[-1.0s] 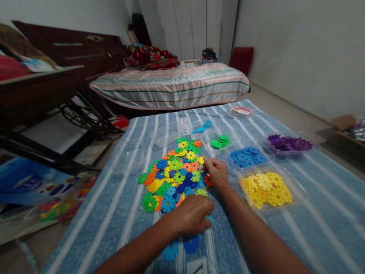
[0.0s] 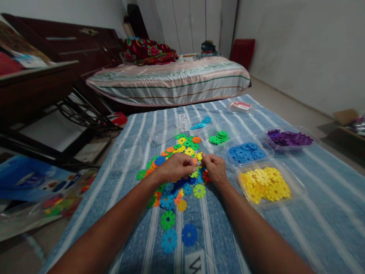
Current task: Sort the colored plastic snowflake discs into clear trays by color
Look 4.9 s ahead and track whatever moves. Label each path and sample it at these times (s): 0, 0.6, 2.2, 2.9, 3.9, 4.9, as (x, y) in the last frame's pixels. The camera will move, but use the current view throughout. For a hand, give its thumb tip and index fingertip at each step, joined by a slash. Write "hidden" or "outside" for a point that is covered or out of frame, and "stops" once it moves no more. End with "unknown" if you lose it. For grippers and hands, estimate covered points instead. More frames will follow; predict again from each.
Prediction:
large blue snowflake disc: (189, 234) (191, 235) (252, 149) hidden hidden hidden
large light blue snowflake disc: (169, 241) (169, 241) (169, 241) (171, 244) (192, 143) hidden
left hand: (195, 171)/(192, 174) (185, 240)/(188, 233) (221, 167)/(219, 167) (167, 243)/(165, 237) (192, 145)/(190, 140) (182, 194)/(190, 189)

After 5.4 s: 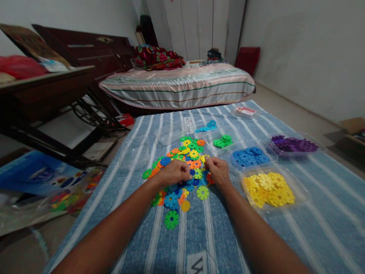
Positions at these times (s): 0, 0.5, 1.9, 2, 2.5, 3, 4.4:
left hand: (194, 179)/(187, 179) (196, 151)/(193, 153) (188, 184)/(184, 189) (188, 183)/(185, 188) (192, 132)/(191, 136) (188, 183)/(188, 187) (195, 177)/(187, 177)

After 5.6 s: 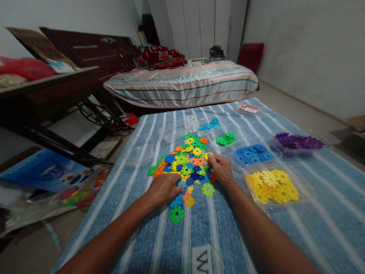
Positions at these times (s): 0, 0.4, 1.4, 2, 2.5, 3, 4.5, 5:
light blue snowflake disc: (181, 186) (182, 187) (204, 123) hidden hidden hidden hidden hidden
left hand: (180, 188)/(178, 190) (180, 186)/(181, 187) (202, 130)/(198, 131) (170, 183)/(168, 187) (173, 190)/(172, 189) (193, 145)/(190, 146) (178, 193)/(183, 188) (178, 192)/(177, 189)

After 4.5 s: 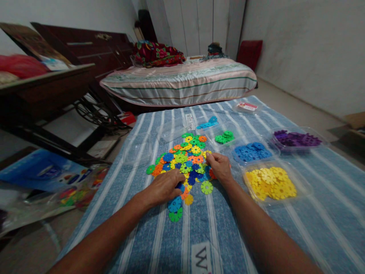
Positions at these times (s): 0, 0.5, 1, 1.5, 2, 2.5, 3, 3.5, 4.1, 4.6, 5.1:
left hand: (177, 192)/(181, 186) (177, 191)/(176, 188) (193, 171)/(183, 171) (201, 142)/(200, 142) (216, 137)/(217, 137) (218, 136)/(218, 137) (202, 119)/(202, 118) (177, 188)/(176, 191) (182, 188)/(177, 194) (194, 124)/(190, 123) (174, 197)/(172, 203)

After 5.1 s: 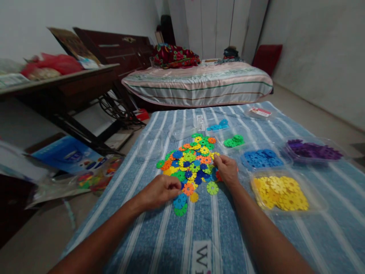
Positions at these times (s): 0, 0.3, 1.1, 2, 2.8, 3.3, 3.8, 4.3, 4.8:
large light blue snowflake disc: (180, 201) (181, 201) (205, 133) hidden hidden hidden hidden hidden hidden
left hand: (181, 191)/(179, 196) (179, 205)/(178, 203) (204, 134)/(199, 134) (179, 202)/(181, 202) (181, 203)/(182, 199) (185, 201)/(181, 198) (206, 123)/(202, 121) (166, 174)/(167, 172) (178, 194)/(176, 182)

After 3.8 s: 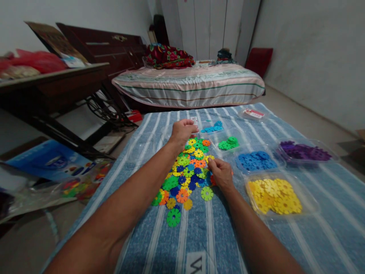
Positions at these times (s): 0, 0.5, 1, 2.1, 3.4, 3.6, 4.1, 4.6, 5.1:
green snowflake disc: hidden hidden hidden (190, 189) (189, 181) (198, 172) (226, 145) hidden hidden
left hand: (200, 127)/(195, 124) (158, 181)/(159, 179) (171, 203)/(169, 189) (180, 201)/(179, 184) (173, 196)/(176, 188) (172, 195)/(175, 186) (170, 193)/(176, 187) (182, 195)/(191, 187) (179, 192)/(185, 188)
right hand: (209, 159)/(210, 171) (209, 160)/(210, 172) (209, 160)/(210, 171) (192, 185)/(195, 185) (188, 186)/(190, 185) (192, 183)/(192, 186) (221, 148)/(222, 145) (189, 194)/(189, 187) (188, 197)/(186, 187)

